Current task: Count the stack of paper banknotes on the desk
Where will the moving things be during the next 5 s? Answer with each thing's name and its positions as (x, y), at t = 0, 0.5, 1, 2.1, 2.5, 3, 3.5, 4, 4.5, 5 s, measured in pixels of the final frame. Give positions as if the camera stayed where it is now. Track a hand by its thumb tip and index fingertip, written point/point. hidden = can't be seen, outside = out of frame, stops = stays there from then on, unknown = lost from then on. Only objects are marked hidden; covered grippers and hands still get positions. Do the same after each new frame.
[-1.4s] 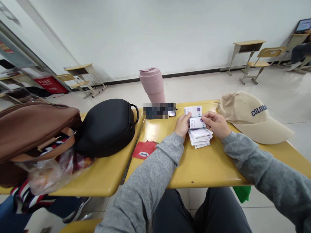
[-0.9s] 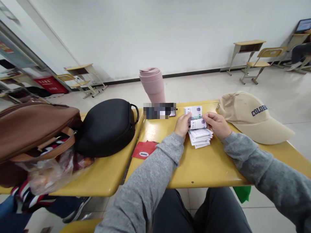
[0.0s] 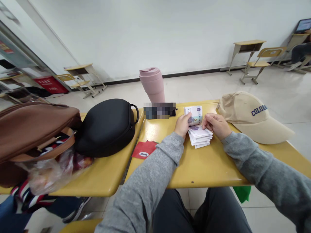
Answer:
left hand: (192, 111)/(194, 114) (195, 116)/(195, 114) (193, 112)/(194, 115) (191, 111)/(193, 115) (191, 111)/(193, 116) (192, 112)/(194, 115) (192, 112)/(194, 115) (191, 112)/(194, 115) (192, 112)/(194, 114) (196, 116)/(196, 114)
right hand: (206, 115)/(205, 125) (202, 117)/(205, 122) (201, 117)/(206, 121) (203, 118)/(207, 119) (202, 119)/(203, 118) (202, 118)/(204, 120) (203, 117)/(204, 122) (204, 116)/(207, 125) (202, 117)/(205, 124) (201, 117)/(206, 122)

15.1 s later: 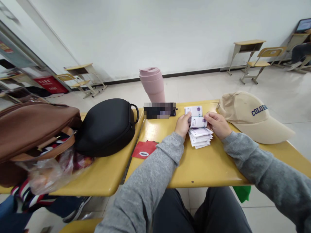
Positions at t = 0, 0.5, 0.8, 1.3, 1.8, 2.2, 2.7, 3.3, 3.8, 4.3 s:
right hand: (205, 116)/(207, 123) (204, 116)/(204, 125) (201, 117)/(205, 123) (201, 118)/(207, 121) (202, 118)/(206, 119) (202, 117)/(207, 120) (201, 118)/(205, 119) (204, 116)/(205, 117) (205, 115)/(206, 121) (203, 116)/(206, 122)

